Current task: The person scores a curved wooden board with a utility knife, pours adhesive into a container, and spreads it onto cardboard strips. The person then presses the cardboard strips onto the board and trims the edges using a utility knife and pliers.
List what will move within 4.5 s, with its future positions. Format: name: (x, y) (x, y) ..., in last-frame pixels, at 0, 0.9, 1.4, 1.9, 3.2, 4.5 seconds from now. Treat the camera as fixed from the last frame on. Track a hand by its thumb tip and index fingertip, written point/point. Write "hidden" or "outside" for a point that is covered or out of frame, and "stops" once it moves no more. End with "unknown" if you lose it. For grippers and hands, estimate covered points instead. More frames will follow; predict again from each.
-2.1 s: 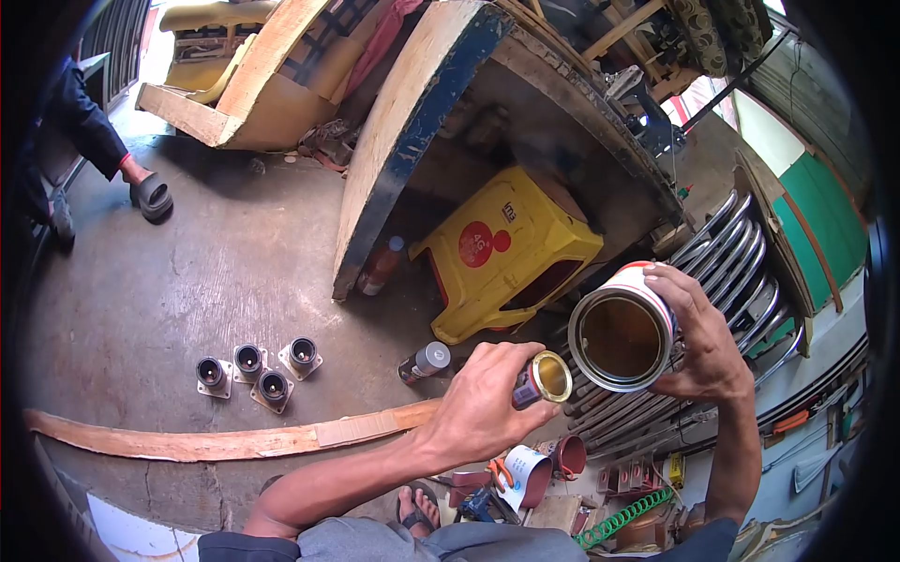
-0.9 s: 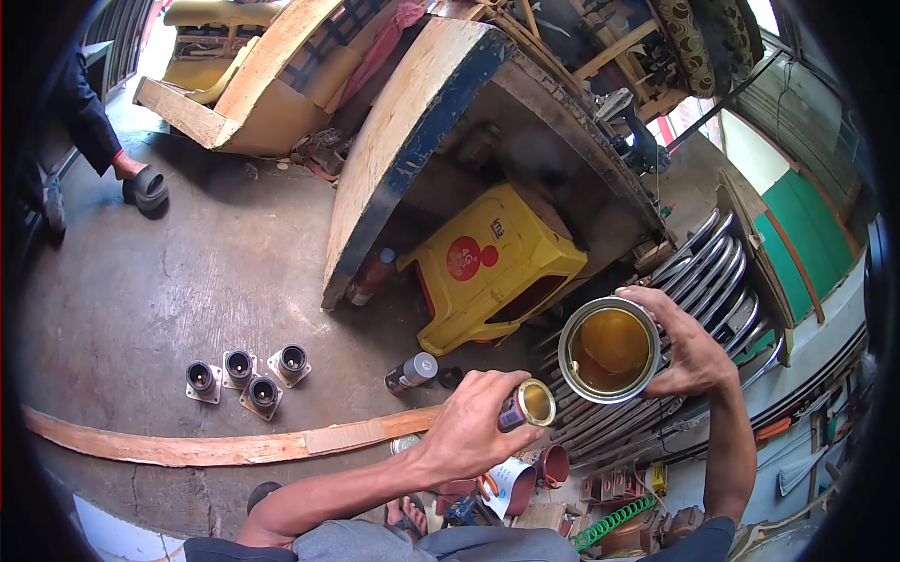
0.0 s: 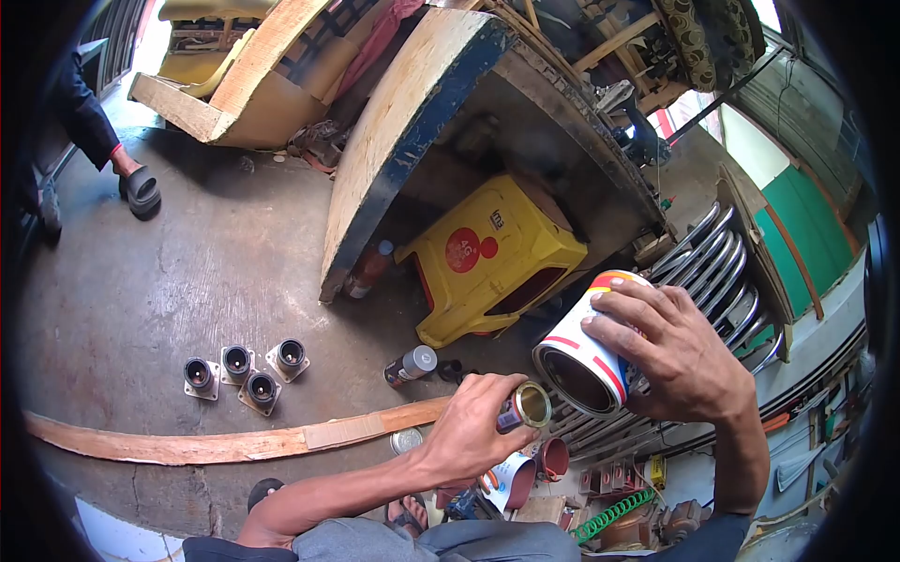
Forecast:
large white and red adhesive can: (596, 344) (618, 314) (620, 317) (623, 316) hidden (624, 314)
small open tin can: (523, 407) (520, 386) (526, 389) (528, 383) (525, 380) (518, 378)
left hand: (531, 435)/(521, 380) (531, 414)/(515, 355) (535, 415)/(520, 357) (536, 408)/(522, 351) (534, 404)/(518, 349) (527, 402)/(510, 347)
right hand: (634, 387)/(591, 325) (656, 361)/(621, 319) stops

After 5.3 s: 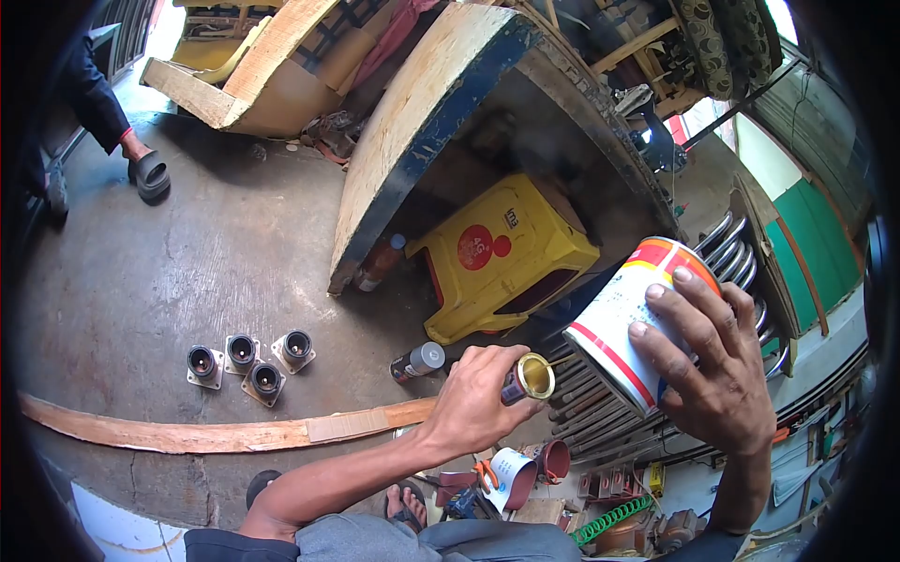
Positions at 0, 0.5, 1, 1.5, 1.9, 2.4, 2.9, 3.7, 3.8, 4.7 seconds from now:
right hand: (669, 374)/(642, 338) (670, 377)/(644, 340) (673, 381)/(646, 342) (672, 378)/(646, 341) (672, 378)/(646, 342) (673, 379)/(643, 342) (670, 383)/(638, 345) (668, 378)/(632, 342) (669, 378)/(631, 341) (671, 377)/(624, 346)

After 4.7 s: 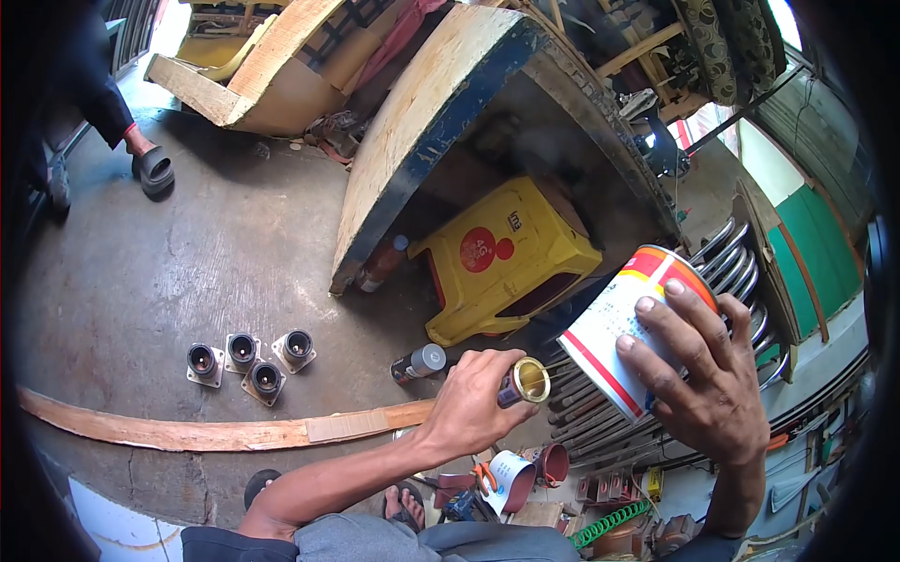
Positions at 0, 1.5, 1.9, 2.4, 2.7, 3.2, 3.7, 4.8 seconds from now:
large white and red adhesive can: (633, 332) (631, 333) (631, 334) (627, 335) (627, 335) (624, 336) (618, 338) (631, 353)
right hand: (673, 382)/(628, 352) (666, 386)/(622, 353) (645, 389)/(618, 354) (641, 387)/(610, 354) (643, 387)/(612, 353) (639, 386)/(609, 352) (630, 390)/(602, 357) (629, 405)/(616, 374)

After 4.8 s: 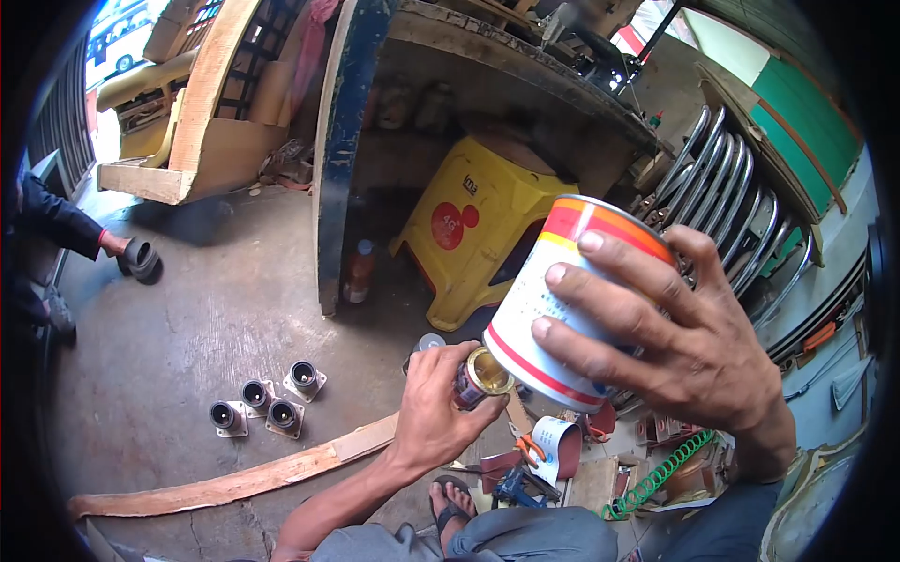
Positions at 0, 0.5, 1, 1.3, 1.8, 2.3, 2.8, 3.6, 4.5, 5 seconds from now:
large white and red adhesive can: (577, 302) (572, 282) (616, 207) (604, 215) (510, 244) (423, 267) (413, 282) (365, 317) (344, 313) (342, 314)
small open tin can: (482, 377) (482, 366) (524, 305) (524, 302) (456, 308) (399, 302) (394, 310) (349, 346) (338, 350) hidden
left hand: (499, 399)/(476, 349) (503, 388)/(475, 338) (540, 337)/(508, 272) (542, 331)/(509, 273) (478, 323)/(457, 283) (412, 310)/(398, 286) (402, 316)/(390, 301) (349, 348)/(343, 324) (341, 358)/(328, 337) (344, 352)/(325, 332)
right hand: (600, 365)/(551, 338) (599, 348)/(544, 319) (659, 287)/(614, 204) (654, 294)/(599, 221) (541, 288)/(478, 261) (439, 283)/(399, 270) (420, 297)/(393, 283) (376, 331)/(346, 326) (357, 321)/(325, 326) (358, 325)/(323, 337)

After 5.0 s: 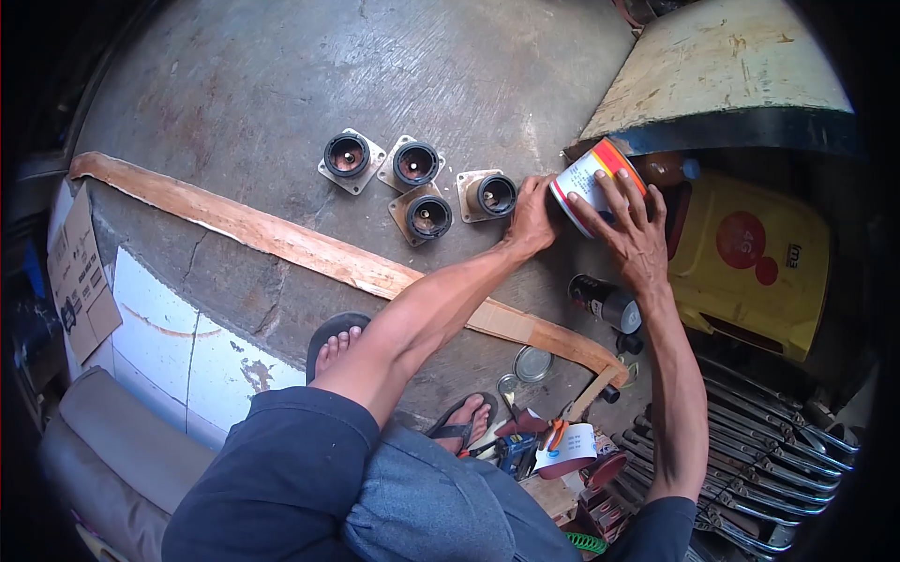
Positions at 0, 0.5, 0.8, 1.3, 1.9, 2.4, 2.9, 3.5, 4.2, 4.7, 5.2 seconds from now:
long curved wooden board: (359, 268) (359, 268) (359, 268) (359, 268) (378, 283) (432, 310) (447, 308) (449, 309) (448, 313) (448, 318) (443, 318)
orange-handled pliers: (555, 431) (555, 431) (555, 431) (555, 431) (555, 431) (555, 431) (559, 424) (565, 418) (489, 378) stops
left hand: (553, 214)/(558, 176) (553, 212)/(558, 175) (550, 216)/(551, 172) (538, 249)/(534, 201) (472, 334)/(468, 312) (494, 346)/(490, 327) (509, 349)/(506, 332) stops
right hand: (610, 224)/(572, 197) (604, 228)/(566, 198) (604, 229)/(565, 196) (607, 242)/(576, 203) (481, 348)/(468, 340) (522, 353)/(506, 340) (539, 430)/(567, 427) (549, 427)/(565, 425) (471, 405)/(473, 385) (477, 401)/(479, 396) (475, 398)/(475, 386)

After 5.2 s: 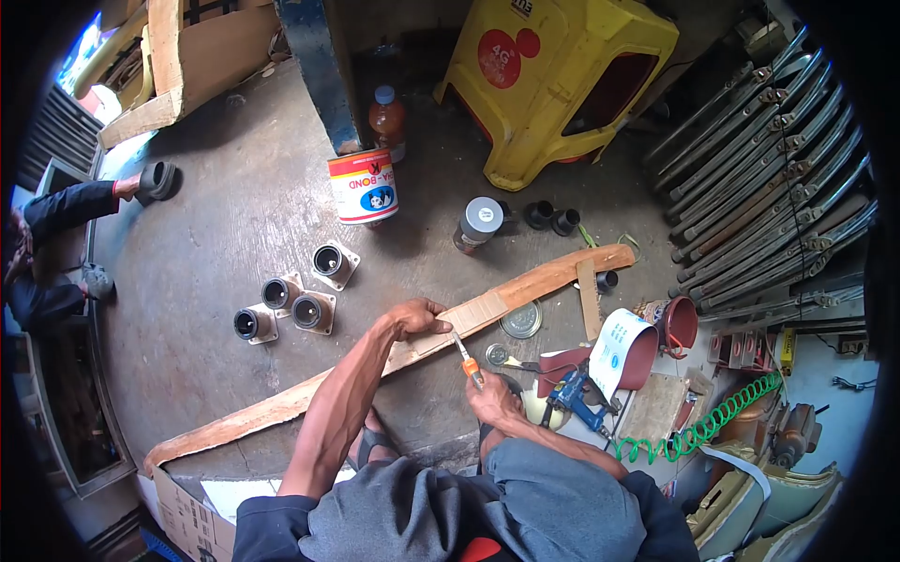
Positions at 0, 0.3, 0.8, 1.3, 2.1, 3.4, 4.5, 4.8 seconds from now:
long curved wooden board: (395, 357) (395, 356) (393, 356) (393, 356) (395, 353) (415, 343) (407, 376) (405, 378)
orange-handled pliers: (470, 365) (472, 364) (476, 361) (481, 359) (491, 352) (513, 340) (536, 308) (527, 312)
left hand: (452, 328)/(456, 323) (449, 329)/(453, 325) (447, 331)/(451, 327) (450, 326)/(448, 327) (448, 326)/(447, 326) (488, 292)/(483, 296) (487, 354)/(488, 341) (487, 355)/(487, 344)
right hand: (471, 388)/(468, 379) (471, 385)/(466, 382) (477, 387)/(470, 382) (480, 382)/(472, 376) (490, 375)/(482, 370) (508, 363)/(504, 361) (558, 308)/(559, 301) (554, 311)/(555, 304)

